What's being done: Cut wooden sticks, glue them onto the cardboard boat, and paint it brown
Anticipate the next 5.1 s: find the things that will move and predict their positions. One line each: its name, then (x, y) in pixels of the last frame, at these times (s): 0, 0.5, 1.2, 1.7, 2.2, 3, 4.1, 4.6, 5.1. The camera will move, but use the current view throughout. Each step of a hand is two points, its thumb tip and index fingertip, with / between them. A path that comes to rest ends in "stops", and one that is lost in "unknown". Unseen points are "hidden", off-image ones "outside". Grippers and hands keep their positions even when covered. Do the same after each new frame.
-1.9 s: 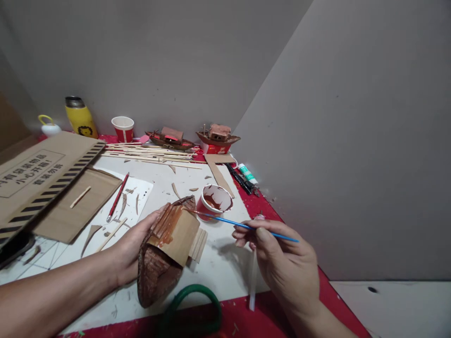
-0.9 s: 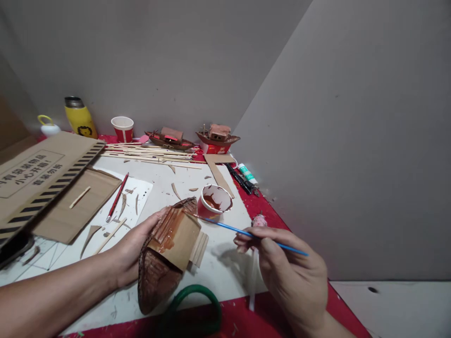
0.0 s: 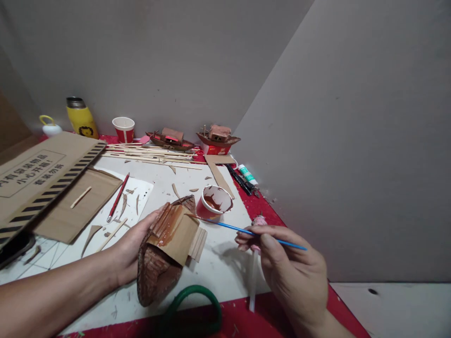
blue paintbrush: (247, 232) (247, 235) (245, 236) (246, 233) (250, 240) (224, 281) (243, 259) (244, 262) (245, 263)
right hand: (260, 238)/(254, 231) (257, 241)/(251, 232) (255, 243)/(248, 233) (258, 242)/(250, 233) (257, 247)/(248, 239) (255, 307)/(227, 289) (271, 272)/(252, 262) (273, 273)/(253, 264) (276, 274)/(253, 263)

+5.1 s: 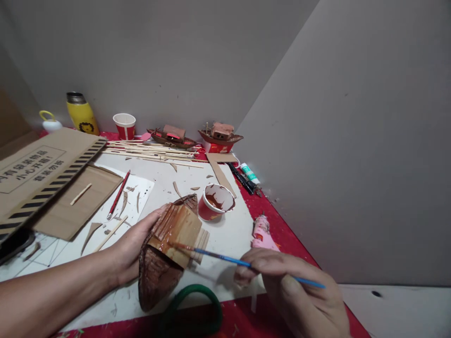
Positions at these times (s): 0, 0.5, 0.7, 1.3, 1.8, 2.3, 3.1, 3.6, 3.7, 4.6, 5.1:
blue paintbrush: (247, 265) (244, 264) (250, 272) (246, 247) (249, 231) (242, 241) (258, 252) (254, 255) (255, 252) (257, 257) (259, 261)
left hand: (172, 212)/(188, 221) (171, 215)/(189, 223) (170, 213)/(188, 221) (168, 210)/(184, 226) (166, 210)/(183, 227) (164, 210)/(184, 231) (165, 207)/(185, 227) (169, 208)/(186, 226) (168, 207)/(186, 226) (167, 212)/(184, 235) (168, 210)/(186, 235)
right hand: (279, 277)/(256, 265) (274, 275)/(252, 266) (285, 280)/(261, 274) (272, 250)/(253, 242) (269, 240)/(255, 233) (259, 246)/(250, 240) (261, 260)/(267, 257) (259, 262)/(263, 258) (260, 262)/(264, 259) (261, 264)/(267, 261) (268, 272)/(273, 266)

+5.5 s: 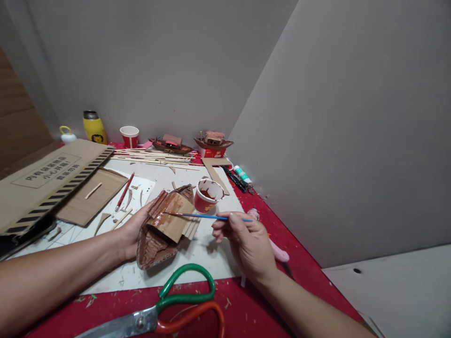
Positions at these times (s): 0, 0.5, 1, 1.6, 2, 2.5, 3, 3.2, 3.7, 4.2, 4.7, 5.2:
blue paintbrush: (208, 217) (204, 222) (213, 216) (231, 193) (236, 188) (245, 188) (221, 214) (214, 217) (212, 215) (214, 212) (213, 213) (217, 211)
right hand: (232, 213)/(219, 216) (228, 217)/(217, 219) (232, 215)/(223, 215) (235, 191)/(232, 194) (241, 186)/(237, 189) (260, 181)/(257, 186) (242, 200)/(242, 206) (233, 205)/(232, 211) (231, 206)/(228, 211) (232, 205)/(229, 208) (229, 207)/(225, 211) (236, 207)/(230, 208)

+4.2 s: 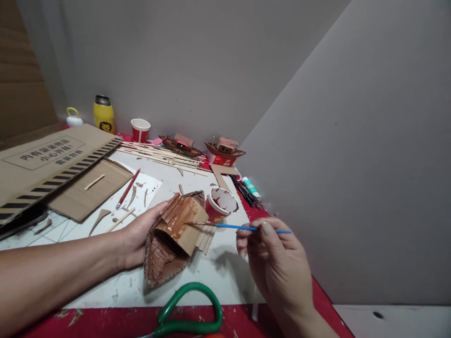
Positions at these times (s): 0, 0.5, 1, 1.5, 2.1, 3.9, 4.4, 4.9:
blue paintbrush: (237, 227) (235, 228) (241, 227) (244, 228) (251, 245) (255, 255) (261, 246) (256, 258)
left hand: (175, 205)/(196, 221) (176, 205)/(196, 221) (175, 205)/(196, 221) (176, 205)/(196, 222) (175, 202)/(189, 223) stops
right hand: (263, 223)/(256, 226) (259, 225)/(250, 228) (268, 226)/(258, 226) (270, 227)/(261, 226) (270, 252)/(265, 248) (266, 268)/(265, 260) (270, 258)/(269, 248) (261, 269)/(261, 260)

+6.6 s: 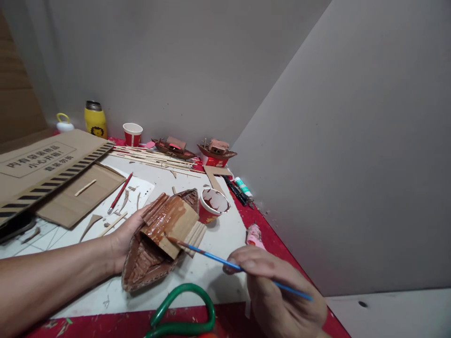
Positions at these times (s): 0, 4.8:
cardboard boat with partly painted roof: (162, 238) (171, 251)
left hand: (168, 200)/(176, 222) (175, 213)/(191, 219)

